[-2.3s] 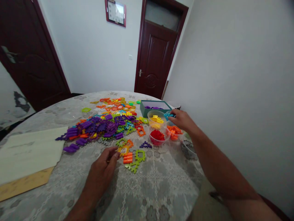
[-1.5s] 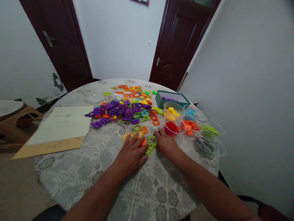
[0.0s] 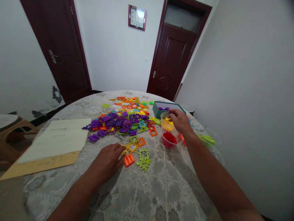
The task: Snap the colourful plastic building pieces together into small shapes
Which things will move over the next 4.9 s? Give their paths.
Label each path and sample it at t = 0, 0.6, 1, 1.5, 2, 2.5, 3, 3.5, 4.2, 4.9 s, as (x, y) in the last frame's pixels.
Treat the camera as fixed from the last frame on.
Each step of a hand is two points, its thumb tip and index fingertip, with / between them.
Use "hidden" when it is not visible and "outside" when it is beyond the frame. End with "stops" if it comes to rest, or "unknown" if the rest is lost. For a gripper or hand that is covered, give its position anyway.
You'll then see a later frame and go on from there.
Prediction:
lime green square frame piece: (144, 154) (144, 154) (146, 149) (123, 148) (119, 146) (133, 158) (128, 150) (129, 155) (135, 151) (131, 151)
lime green triangle piece: (144, 165) (144, 165) (144, 165) (143, 165) (144, 165) (136, 160) (130, 157) (131, 159) (135, 155) (132, 155)
left hand: (123, 156)/(127, 150) (123, 164)/(127, 152) (133, 156)/(134, 149) (127, 150)/(128, 146) (123, 148)/(122, 141) (136, 163)/(137, 151) (132, 151)/(132, 147) (133, 149)/(131, 147) (133, 147)/(135, 147) (136, 151)/(136, 147)
right hand: (171, 114)/(168, 111) (146, 154)/(144, 149) (147, 148)/(149, 147) (147, 166)/(145, 163) (146, 172)/(145, 164) (137, 153)/(138, 154) (138, 149)/(133, 142) (141, 142)/(138, 140) (140, 145)/(138, 143) (133, 156)/(132, 147)

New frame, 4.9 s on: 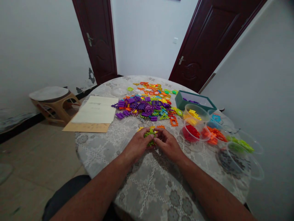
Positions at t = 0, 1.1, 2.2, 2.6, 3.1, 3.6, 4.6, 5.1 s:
lime green square frame piece: (150, 134) (151, 133) (241, 138) hidden hidden hidden hidden hidden
lime green triangle piece: (151, 138) (150, 136) (240, 141) hidden hidden hidden hidden hidden
left hand: (157, 135)/(156, 131) (153, 130)/(154, 126) (145, 136)/(145, 128) (143, 143)/(146, 132) (143, 138)/(145, 128) (142, 136)/(142, 130) (141, 131)/(145, 124) (142, 130)/(143, 124)
right hand: (153, 139)/(153, 131) (155, 135)/(154, 132) (251, 134)/(248, 129) (183, 144)/(179, 141) (151, 147)/(150, 143) (150, 148)/(151, 140) (175, 131)/(169, 125) (154, 134)/(153, 132)

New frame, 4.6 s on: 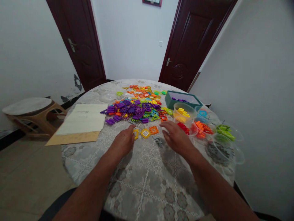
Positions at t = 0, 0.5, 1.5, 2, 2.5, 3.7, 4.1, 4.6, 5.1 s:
yellow square frame piece: (136, 133) (132, 134) (134, 135) (143, 131) (156, 126) hidden hidden hidden hidden
yellow square piece with white centre: (145, 133) (143, 132) (138, 131) (143, 133) (155, 123) hidden hidden hidden hidden
orange square frame piece: (154, 130) hidden hidden hidden hidden (138, 132) stops
dark orange square frame piece: (164, 121) (164, 121) (164, 121) (164, 121) (164, 121) (164, 121) (162, 121) (142, 130) (140, 135)
left hand: (133, 135)/(136, 127) (133, 134)/(135, 128) (140, 133)/(139, 128) (145, 135)/(144, 127) (145, 130)/(143, 127) (143, 131)/(144, 130) (141, 130)/(140, 130) (139, 130)/(139, 130) (138, 129)/(137, 122)
right hand: (165, 130)/(159, 125) (146, 136)/(145, 134) (145, 137)/(140, 133) (145, 134)/(144, 129) (159, 122)/(157, 119) (142, 137)/(140, 127) (154, 128)/(158, 124) (148, 130)/(145, 128) (141, 133)/(139, 127)

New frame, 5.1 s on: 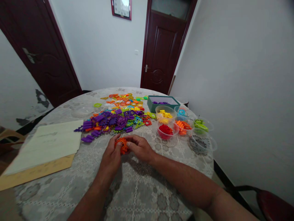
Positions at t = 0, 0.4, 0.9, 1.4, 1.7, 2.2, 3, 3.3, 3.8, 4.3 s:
orange square frame piece: (122, 145) (146, 132) (183, 114) hidden hidden hidden hidden hidden hidden hidden
dark orange square frame piece: (124, 147) (146, 134) (183, 116) hidden hidden hidden hidden hidden hidden hidden
bunch of purple pieces: hidden hidden hidden hidden (123, 122) (122, 127) (122, 140) (126, 148) (136, 145) (141, 144)
left hand: (121, 141)/(120, 134) (133, 147)/(134, 141) (133, 148)/(135, 146) (130, 149)/(134, 146) (128, 150)/(132, 145) (112, 153)/(116, 148) (113, 163)/(116, 151) (115, 163)/(117, 151) (126, 166)/(131, 151) (124, 158)/(126, 152)
right hand: (125, 145)/(122, 139) (151, 131)/(146, 126) (186, 115)/(183, 114) (148, 130)/(145, 125) (122, 125)/(124, 117) (117, 125)/(123, 120) (125, 148)/(122, 138) (131, 154)/(126, 147) (134, 143)/(131, 141) (145, 134)/(143, 132)

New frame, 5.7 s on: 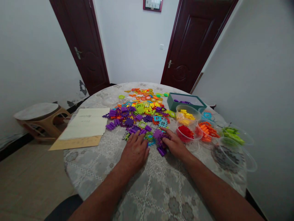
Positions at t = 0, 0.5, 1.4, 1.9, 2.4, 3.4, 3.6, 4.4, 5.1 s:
bunch of purple pieces: (159, 139) (152, 142) (143, 140) (141, 142) (145, 144) (146, 139) (151, 141) (158, 148) (173, 118)
left hand: (148, 148)/(150, 142) (147, 139)/(145, 138) (143, 140)/(142, 132) (140, 142)/(139, 131) (149, 146)/(147, 136) (145, 138)/(142, 129) (149, 144)/(151, 132) (158, 154)/(155, 135) (129, 138)/(131, 130)
right hand: (162, 139)/(159, 128) (158, 139)/(155, 134) (162, 145)/(157, 137) (160, 152)/(156, 151) (151, 148)/(149, 145) (155, 137)/(151, 138) (156, 136)/(152, 139) (155, 144)/(153, 137) unknown

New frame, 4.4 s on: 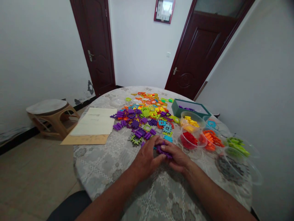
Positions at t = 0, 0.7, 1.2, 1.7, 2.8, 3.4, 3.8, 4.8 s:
bunch of purple pieces: (164, 152) (179, 122) (187, 108) stops
purple ridged piece: hidden (143, 146) (143, 146) (143, 146) (154, 148) (158, 145) (155, 147) (159, 141)
left hand: (162, 157)/(161, 138) (135, 139)/(138, 132) (132, 142)/(136, 135) (131, 142)/(135, 134) (154, 155)/(158, 139) (144, 147)/(146, 142) (153, 151)/(152, 142) (147, 138)/(147, 135)

